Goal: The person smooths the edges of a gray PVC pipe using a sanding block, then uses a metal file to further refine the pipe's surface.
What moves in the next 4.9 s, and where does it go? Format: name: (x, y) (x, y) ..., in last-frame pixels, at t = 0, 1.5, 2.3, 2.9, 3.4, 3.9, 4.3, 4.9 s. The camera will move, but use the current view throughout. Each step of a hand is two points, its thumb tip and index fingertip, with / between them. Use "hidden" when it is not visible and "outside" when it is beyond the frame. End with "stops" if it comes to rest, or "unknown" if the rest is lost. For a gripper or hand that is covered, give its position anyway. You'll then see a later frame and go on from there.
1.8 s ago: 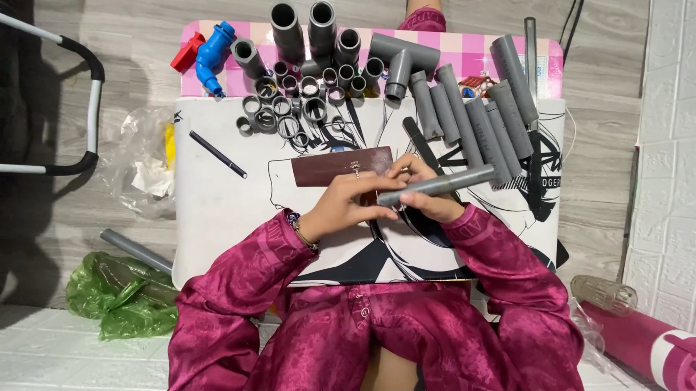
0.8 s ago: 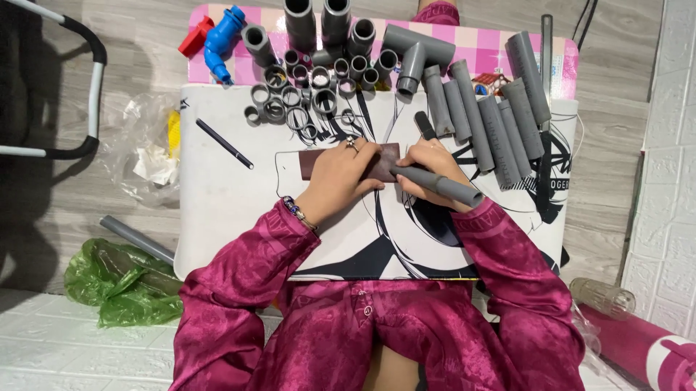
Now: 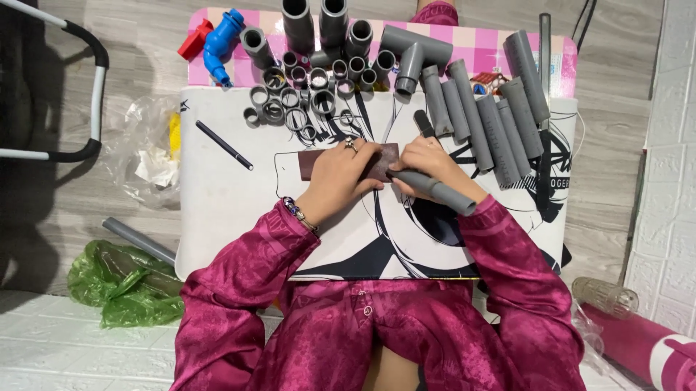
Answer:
gray PVC pipe with an angled cut end: (433, 189) (442, 191) (432, 176) (439, 178) (437, 185) (441, 181) (437, 174) (434, 177)
left hand: (382, 186)/(380, 148) (387, 188)/(386, 136) stops
right hand: (391, 178)/(398, 172) (399, 176)/(402, 174) (390, 162)/(392, 156) (397, 169)/(399, 160) (395, 173)/(397, 165) (398, 170)/(401, 166) (396, 163)/(397, 157) (391, 164)/(392, 158)

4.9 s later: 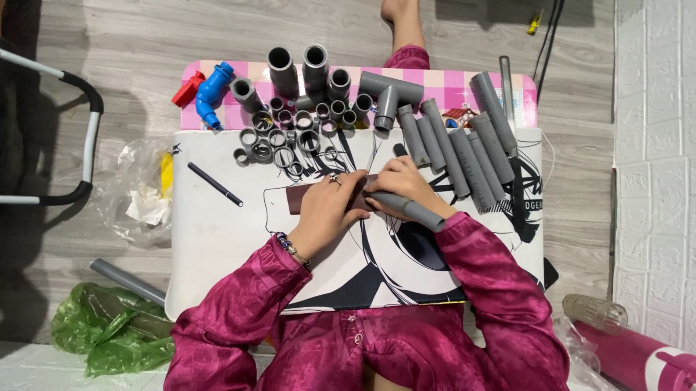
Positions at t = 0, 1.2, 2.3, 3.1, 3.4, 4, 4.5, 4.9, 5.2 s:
left hand: (370, 216)/(364, 172) (369, 213)/(363, 170) (453, 384)/(460, 368) (364, 213)/(347, 197) stops
right hand: (366, 197)/(367, 192) (374, 193)/(374, 187) (372, 196)/(373, 189) (379, 210)/(382, 197) (382, 210)/(385, 200) (378, 206)/(375, 192) (380, 205)/(379, 191) (375, 204)/(376, 191) (374, 206)/(373, 194)

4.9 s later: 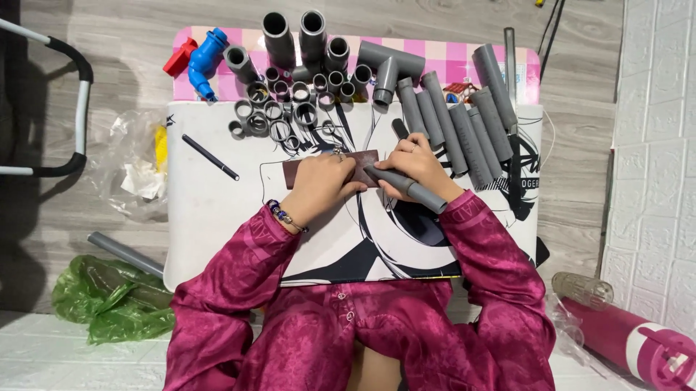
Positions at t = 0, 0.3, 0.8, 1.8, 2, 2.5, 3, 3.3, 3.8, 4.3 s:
gray PVC pipe with an angled cut end: (406, 186) (406, 186) (402, 189) (427, 172) (422, 177) (403, 193) (401, 191) (401, 190) (411, 188) (425, 178)
left hand: (363, 185)/(347, 172) (361, 187)/(345, 174) (361, 189)/(346, 174) (336, 158)/(378, 153) (333, 156)/(377, 153) (326, 154)/(369, 141) (314, 149)/(363, 130) (308, 149)/(358, 129) (296, 149)/(345, 122) (377, 203)/(372, 178)
right hand: (377, 178)/(378, 165) (375, 180)/(375, 167) (372, 180)/(374, 169) (411, 166)/(396, 147) (406, 177)/(389, 152) (378, 182)/(375, 160) (376, 179)/(372, 159) (376, 179)/(373, 160) (384, 185)/(375, 164) (411, 182)/(385, 179)

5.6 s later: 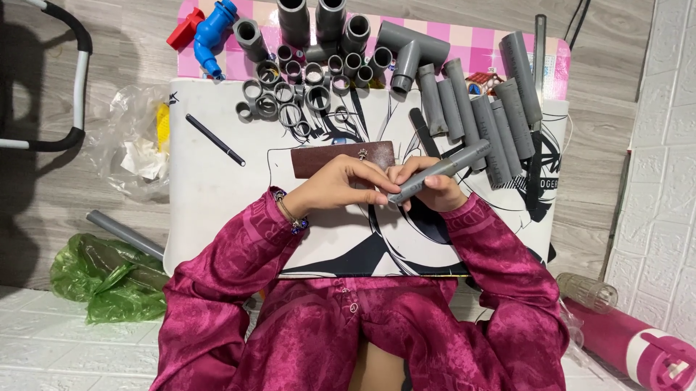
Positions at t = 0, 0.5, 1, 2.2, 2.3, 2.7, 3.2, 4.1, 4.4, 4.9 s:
gray PVC pipe with an angled cut end: (439, 172) (440, 172) (439, 175) (425, 183) (425, 183) (426, 182) (432, 165) (434, 175) (434, 146) (435, 146)
left hand: (385, 204)/(395, 191) (385, 206)/(397, 189) (382, 173)/(393, 158) (362, 141)/(374, 136) (360, 141)/(374, 136) (360, 142)/(374, 135) (380, 170)/(369, 156) (381, 179)/(370, 155) stops
right hand: (427, 182)/(399, 182) (428, 182)/(400, 180) (419, 179)/(403, 161) (397, 173)/(396, 151) (397, 172)/(396, 150) (399, 170)/(397, 151) (403, 155)/(407, 136) (406, 171)/(415, 150) (399, 151)/(389, 154) (402, 149)/(398, 159)

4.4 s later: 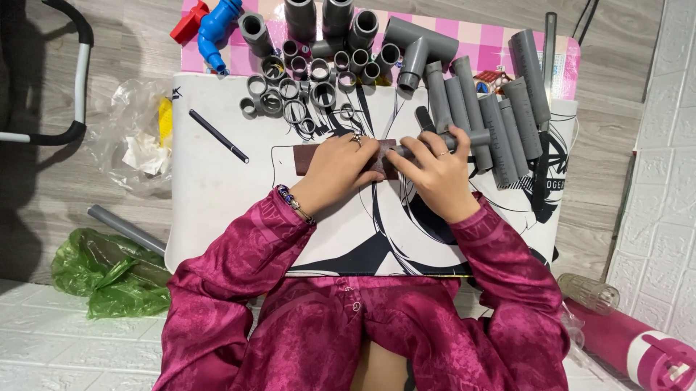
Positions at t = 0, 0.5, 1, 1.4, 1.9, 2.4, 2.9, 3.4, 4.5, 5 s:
gray PVC pipe with an angled cut end: (438, 144) (439, 144) (440, 142) (439, 142) (442, 143) (439, 141) (440, 148) (436, 149) (425, 148) (444, 131)
right hand: (403, 148)/(392, 152) (405, 147)/(401, 157) (402, 149)/(399, 160) (396, 150)/(392, 159) (401, 150)/(395, 161) (396, 150)/(390, 157) (401, 157)/(394, 166) (399, 157)/(391, 164) (384, 164)/(378, 168) (399, 143)/(396, 149)

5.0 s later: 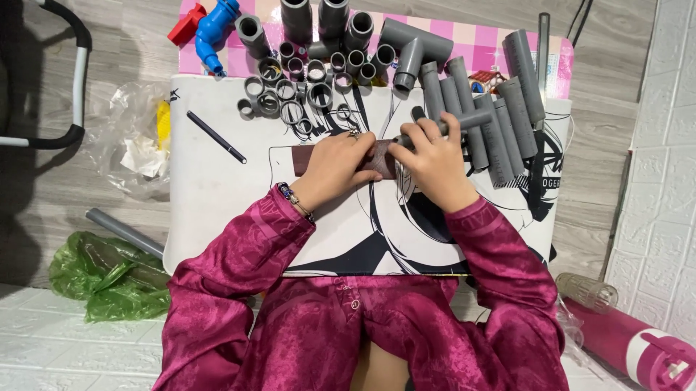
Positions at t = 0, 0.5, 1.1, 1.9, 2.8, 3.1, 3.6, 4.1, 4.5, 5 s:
gray PVC pipe with an angled cut end: (442, 128) (424, 147) (429, 150) (425, 148) (432, 147) (439, 145) (439, 141) (427, 158) (431, 148) (432, 151)
right hand: (397, 141)/(394, 146) (380, 163)/(378, 165) (386, 165)/(382, 168) (381, 164)/(379, 170) (390, 158)/(384, 160) (396, 150)/(390, 153) (399, 146)/(392, 152) (387, 165)/(377, 168) (394, 155)/(385, 163) (393, 158)/(384, 163)

